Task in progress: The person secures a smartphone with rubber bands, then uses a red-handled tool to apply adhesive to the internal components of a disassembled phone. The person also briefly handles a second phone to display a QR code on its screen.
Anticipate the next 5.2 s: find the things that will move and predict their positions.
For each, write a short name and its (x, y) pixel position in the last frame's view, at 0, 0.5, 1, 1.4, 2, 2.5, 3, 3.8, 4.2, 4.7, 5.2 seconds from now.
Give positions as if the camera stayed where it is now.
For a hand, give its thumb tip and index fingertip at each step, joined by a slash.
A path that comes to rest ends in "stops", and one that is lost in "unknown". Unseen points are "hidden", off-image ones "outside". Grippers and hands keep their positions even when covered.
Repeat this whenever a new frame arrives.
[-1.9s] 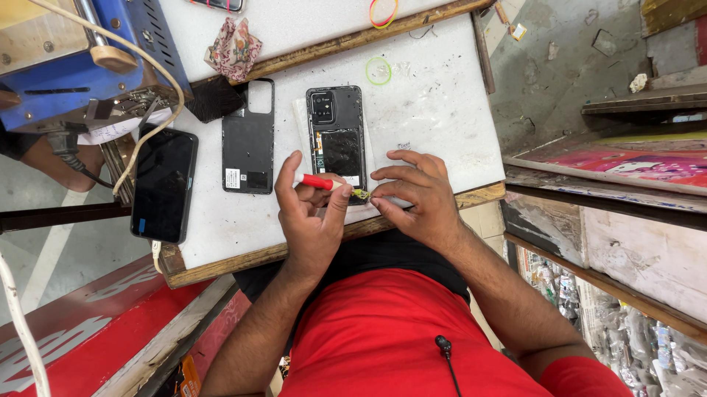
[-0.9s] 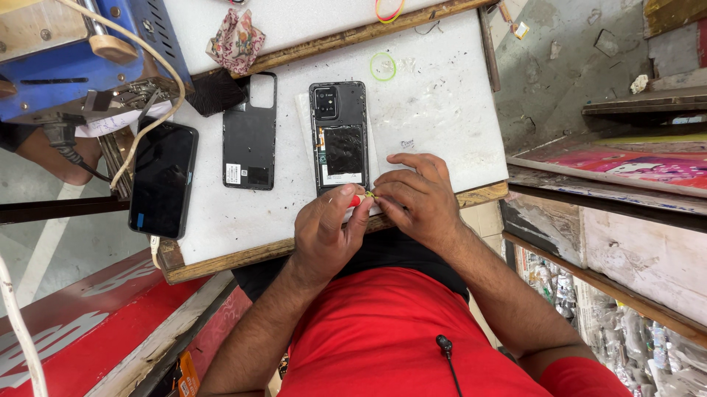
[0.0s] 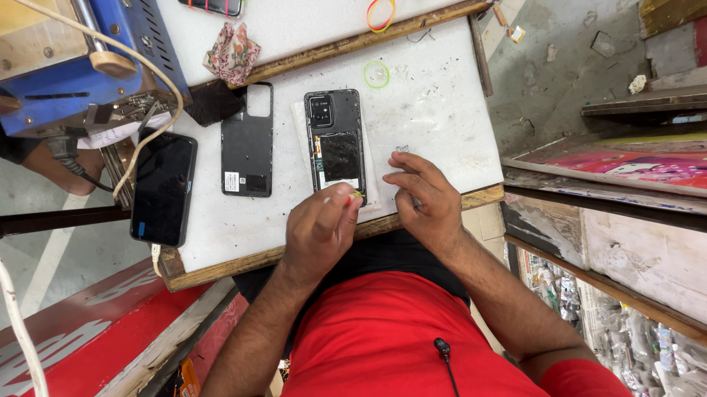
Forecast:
red-handled precision screwdriver: (349, 200) (342, 203) (321, 203) (318, 196) (336, 211) (349, 217) (350, 213) (339, 205) (347, 203) (349, 203) (338, 196)
left hand: (360, 201)/(344, 188) (353, 206)/(331, 189) (331, 205)/(299, 180) (330, 201)/(286, 167) (350, 212)/(315, 196) (360, 215)/(340, 209) (361, 212)/(342, 204) (355, 204)/(331, 196) (361, 204)/(343, 193) (360, 202)/(343, 192) (348, 197)/(319, 175)
right hand: (408, 185)/(390, 177) (392, 194)/(379, 185) (379, 198)/(371, 188) (366, 212)/(366, 200) (369, 208)/(373, 203) (370, 206)/(370, 199) (371, 207)/(372, 200) (367, 217)/(369, 180) (365, 213)/(365, 179) (516, 187)/(521, 179) (405, 244)/(422, 209)

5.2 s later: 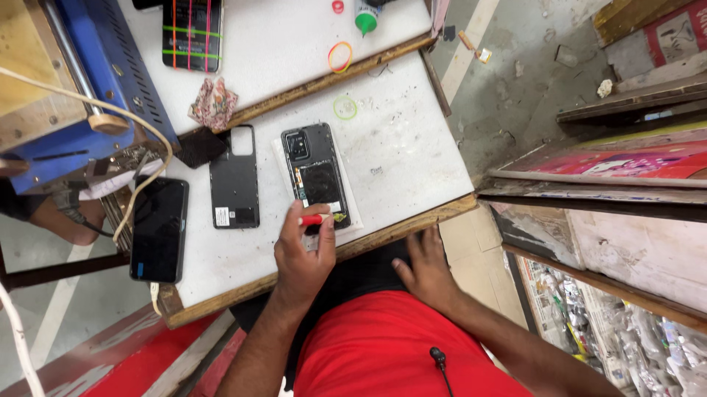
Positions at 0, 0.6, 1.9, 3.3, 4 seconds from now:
red-handled precision screwdriver: (318, 219) (300, 218) (336, 242) (330, 223) hidden
left hand: (329, 219)/(298, 201) (312, 221)/(269, 192) (349, 240)/(331, 230) (342, 223)/(323, 212) (350, 228)/(361, 212)
right hand: (395, 261)/(407, 225) (356, 237)/(352, 216) (355, 237)/(354, 229) (350, 232)/(350, 192) (352, 232)/(349, 194)

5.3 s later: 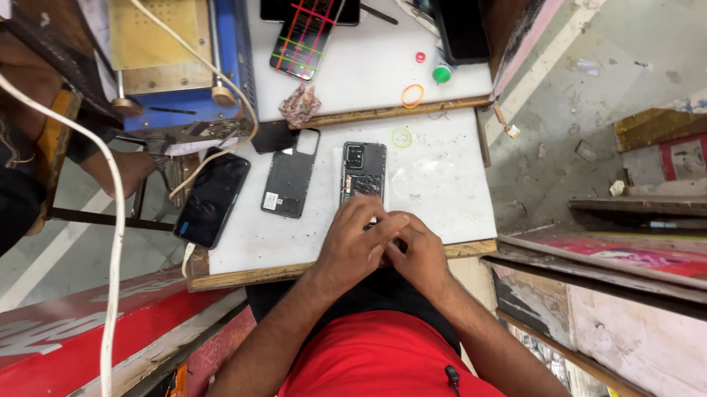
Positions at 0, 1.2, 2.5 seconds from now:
left hand: (387, 233)/(408, 217) (382, 240)/(402, 224) (255, 221)/(207, 197)

